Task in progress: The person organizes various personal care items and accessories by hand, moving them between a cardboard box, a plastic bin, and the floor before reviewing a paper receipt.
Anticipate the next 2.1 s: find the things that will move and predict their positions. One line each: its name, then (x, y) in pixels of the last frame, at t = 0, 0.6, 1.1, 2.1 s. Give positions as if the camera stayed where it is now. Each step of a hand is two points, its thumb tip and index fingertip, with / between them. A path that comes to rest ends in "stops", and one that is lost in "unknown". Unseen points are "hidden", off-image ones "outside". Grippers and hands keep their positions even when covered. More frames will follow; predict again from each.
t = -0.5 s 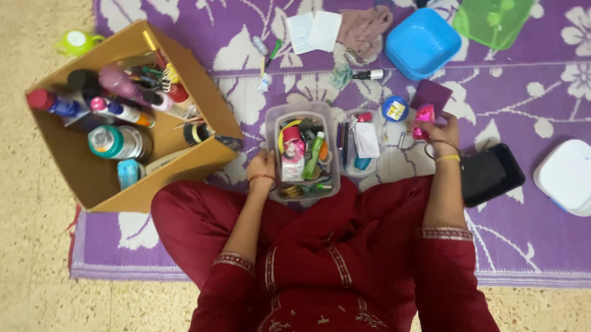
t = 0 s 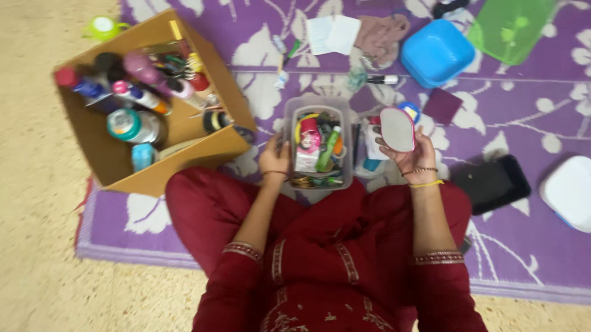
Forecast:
pink oval hand mirror: (397, 129) (340, 163) (330, 168) (177, 104)
left hand: (287, 142)/(280, 132) (322, 143)/(330, 150) (318, 152)/(334, 162) (194, 111)/(166, 104)
right hand: (419, 133)/(393, 122) (354, 146)/(337, 157) (355, 146)/(344, 151) (365, 143)/(357, 148)

